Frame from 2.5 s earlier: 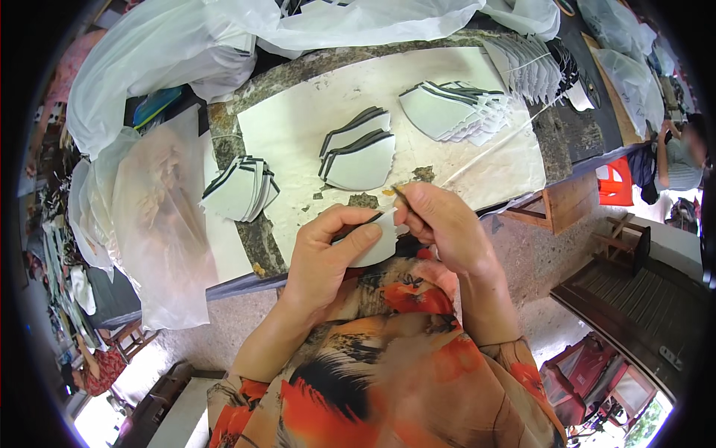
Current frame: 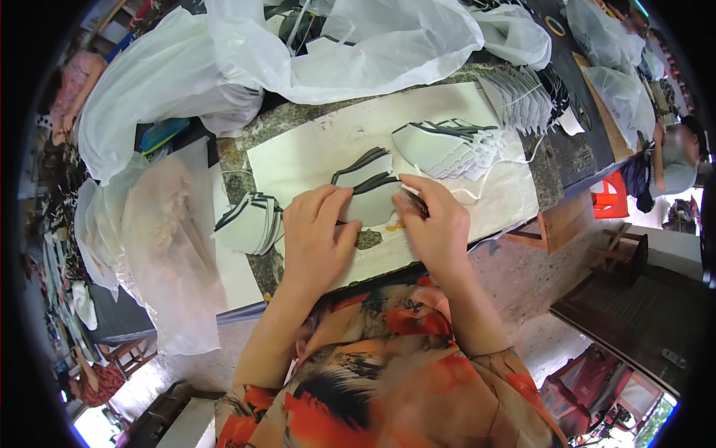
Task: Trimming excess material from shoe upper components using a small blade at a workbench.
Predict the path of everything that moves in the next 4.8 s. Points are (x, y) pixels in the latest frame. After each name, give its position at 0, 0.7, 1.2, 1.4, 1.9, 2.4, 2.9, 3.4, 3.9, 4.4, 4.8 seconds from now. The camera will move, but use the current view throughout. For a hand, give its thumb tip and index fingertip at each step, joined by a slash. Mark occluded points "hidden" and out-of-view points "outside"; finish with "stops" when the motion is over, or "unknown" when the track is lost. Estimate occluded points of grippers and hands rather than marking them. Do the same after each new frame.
small dark thread snips: (414, 200) (416, 221) (428, 253) (450, 256) (422, 242) (393, 278) (357, 348) (369, 252) (367, 252) (366, 254) (371, 248)
grey shoe panel with black edge: hidden hidden (377, 248) (387, 309) (351, 269) (349, 282) (346, 270) (348, 271) (348, 271) (347, 272) (354, 269)
stack of grey black-edged shoe panels: (373, 202) (364, 210) (366, 217) (361, 214) (353, 213) stops
long thin white tape strip: (492, 168) (492, 168) (492, 168) (492, 168) (492, 168) (455, 211) (406, 271) (437, 205) stops
left hand: (354, 226)/(347, 194) (359, 200)/(355, 197) (378, 191)/(367, 192) (371, 186)/(362, 170) (347, 272)/(345, 254) (364, 257)/(366, 264) (341, 302)/(338, 291) (356, 297)/(353, 278) (354, 296)/(353, 277) (350, 292)/(354, 274) (350, 288)/(350, 267)
right hand: (403, 198)/(405, 176) (386, 226)/(389, 211) (391, 262)/(393, 254) (411, 281)/(413, 271) (398, 254)/(384, 249) (379, 283)/(366, 279) (342, 356)/(341, 349) (353, 258)/(359, 256) (355, 256)/(363, 255) (354, 257)/(362, 254) (365, 250)/(375, 245)

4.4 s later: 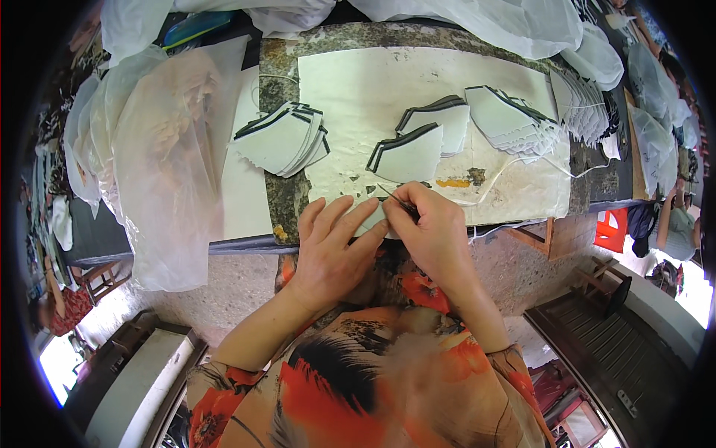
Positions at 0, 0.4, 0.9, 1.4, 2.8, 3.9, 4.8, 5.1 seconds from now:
small dark thread snips: (403, 204) (410, 199) (411, 201) (428, 204) (441, 188) (450, 207) (412, 242) (411, 228)
grey shoe panel with black edge: (376, 220) (385, 218) (389, 218) (393, 220) (401, 216) (395, 242) (362, 247) (362, 256)
long thin white tape strip: (498, 175) (499, 175) (502, 174) (503, 172) (514, 158) (523, 183) stops
left hand: (372, 242)/(383, 223) (373, 238)/(381, 214) (382, 238)/(384, 206) (374, 234)/(382, 212) (381, 238)/(409, 198) (384, 245)/(381, 230) (381, 232)/(386, 224) (377, 242)/(390, 222)
right hand: (390, 205)/(397, 203) (404, 200)/(414, 197) (405, 202)/(413, 198) (415, 202)/(425, 199) (433, 190)/(442, 188) (422, 223)/(427, 220) (432, 240)/(416, 224) (417, 226)/(407, 210)

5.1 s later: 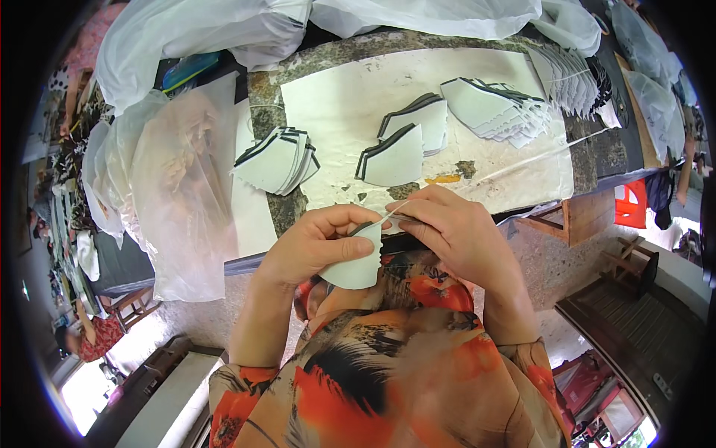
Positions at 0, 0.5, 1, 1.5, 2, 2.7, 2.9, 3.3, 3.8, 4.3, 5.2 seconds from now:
small dark thread snips: (405, 230) (422, 225) (404, 225) (447, 214) (544, 157) (457, 167) (454, 181) (455, 193) (472, 180) (443, 219) (414, 236)
grey shoe panel with black edge: (354, 260) (365, 265) (374, 260) (402, 249) (484, 111) stops
grey shoe panel with black edge: hidden hidden hidden hidden hidden hidden hidden hidden (411, 210) (398, 216) (396, 209)
stack of grey black-edged shoe panels: (393, 158) (393, 158) (393, 158) (393, 158) (392, 162) (402, 181) (407, 183) (412, 186) (378, 155) stops
long thin white tape strip: (511, 168) (511, 173) (512, 169) (534, 150) (534, 150) (534, 150) (534, 150) (534, 150) (534, 150) (534, 150) (502, 179)
left hand: (371, 246)/(384, 226) (380, 245)/(394, 219) (384, 241)/(393, 214) (411, 249)/(405, 184) (376, 186)/(364, 149) (370, 182)/(383, 166) (369, 181)/(385, 169) (375, 179)/(390, 169) (339, 165)/(330, 142) (377, 236)/(386, 215) (382, 231)/(390, 224)
right hand: (409, 227)/(399, 213) (407, 228)/(400, 217) (407, 210)/(397, 221) (419, 230)/(421, 221) (520, 136)/(535, 122) (425, 163)/(431, 146) (431, 170)/(437, 145) (447, 180)/(442, 148) (440, 193)/(436, 187) (428, 224)/(414, 174) (396, 247)/(393, 206)

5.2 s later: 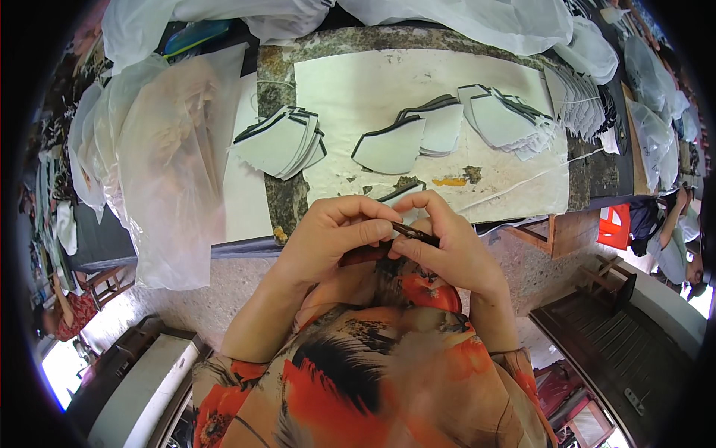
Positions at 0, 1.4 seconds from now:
small dark thread snips: (415, 234) (395, 198)
grey shoe panel with black edge: (399, 205) (378, 217)
long thin white tape strip: (509, 188) (498, 165)
left hand: (386, 226)/(393, 220) (367, 244)/(374, 227)
right hand: (397, 244)/(396, 201) (387, 204)/(396, 200)

